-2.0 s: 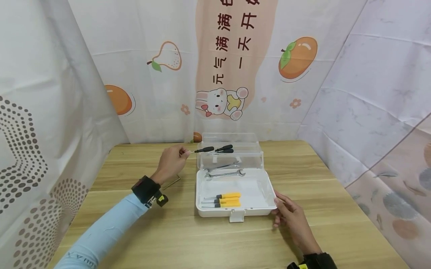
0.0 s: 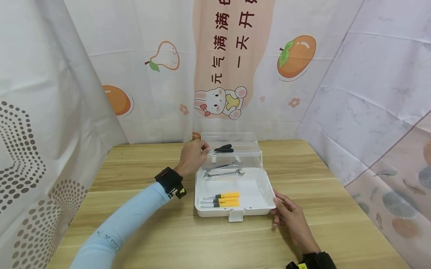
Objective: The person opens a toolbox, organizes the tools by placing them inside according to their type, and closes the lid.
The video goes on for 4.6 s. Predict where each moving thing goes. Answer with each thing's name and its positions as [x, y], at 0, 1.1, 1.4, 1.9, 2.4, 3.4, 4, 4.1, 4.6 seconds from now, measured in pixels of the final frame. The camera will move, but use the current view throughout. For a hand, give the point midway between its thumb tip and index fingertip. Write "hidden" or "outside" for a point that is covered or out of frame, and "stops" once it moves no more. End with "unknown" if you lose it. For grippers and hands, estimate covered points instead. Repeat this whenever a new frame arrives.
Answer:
larger metal hex key: [173, 182] [173, 182] [173, 182] [171, 182] [173, 184] [167, 176] [167, 173] [168, 172] [168, 168]
left hand: [212, 150] [205, 152] [174, 176] [168, 190] [168, 189] [162, 183] [163, 179] [164, 179] [165, 175]

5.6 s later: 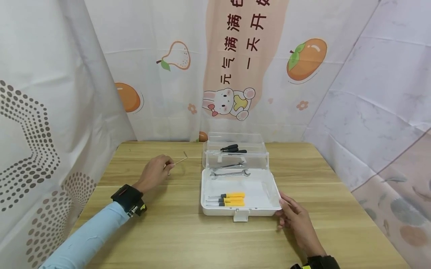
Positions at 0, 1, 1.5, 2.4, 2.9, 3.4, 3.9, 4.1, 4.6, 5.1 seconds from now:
larger metal hex key: [181, 160] [186, 155] [189, 154] [192, 150] [196, 150] [198, 147] [200, 147] [202, 146] [203, 144] [207, 143]
left hand: [176, 166] [182, 161] [184, 160] [188, 156] [191, 155] [194, 153] [197, 152] [199, 152] [199, 148] [203, 147]

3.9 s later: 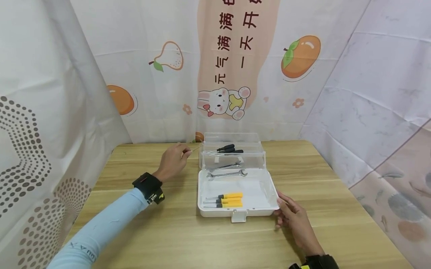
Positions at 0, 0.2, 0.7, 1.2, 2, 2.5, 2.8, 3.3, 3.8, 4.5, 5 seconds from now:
larger metal hex key: [196, 148] [197, 147] [199, 145] [202, 143] [207, 141] [210, 140] [212, 139] [215, 137] [217, 137] [220, 139] [221, 140]
left hand: [193, 153] [194, 153] [195, 149] [198, 148] [203, 145] [206, 144] [208, 142] [212, 140] [213, 140] [216, 140] [217, 141]

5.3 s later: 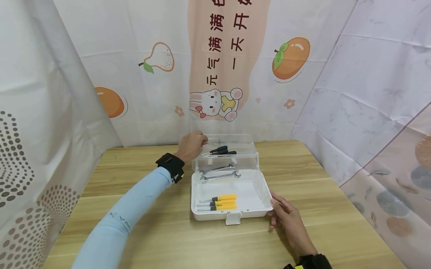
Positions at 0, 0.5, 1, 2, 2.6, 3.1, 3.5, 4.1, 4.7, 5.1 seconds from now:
smaller metal hex key: hidden hidden [151, 182] [156, 185] [158, 177] [158, 173] [162, 169] [163, 164] [169, 159] [173, 155]
left hand: [209, 143] [183, 151] [153, 185] [153, 188] [154, 182] [155, 175] [157, 172] [160, 168] [166, 162] [170, 158]

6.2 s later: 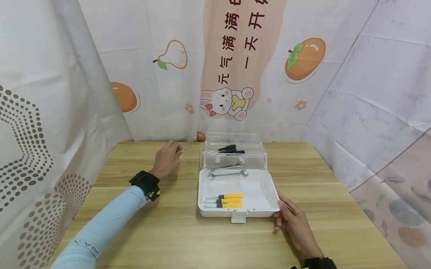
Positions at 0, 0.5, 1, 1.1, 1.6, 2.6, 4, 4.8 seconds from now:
smaller metal hex key: [188, 148] [189, 146] [193, 144] [193, 144] [195, 142] [201, 140] [210, 138] [215, 139]
left hand: [185, 151] [187, 150] [190, 147] [190, 147] [192, 146] [198, 143] [207, 138] [212, 139]

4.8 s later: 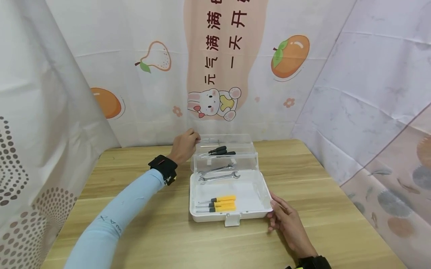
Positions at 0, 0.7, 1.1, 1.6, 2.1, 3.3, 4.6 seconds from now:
left hand: [201, 141] [200, 140] [191, 157] [198, 169] [198, 166] [193, 159] [192, 168]

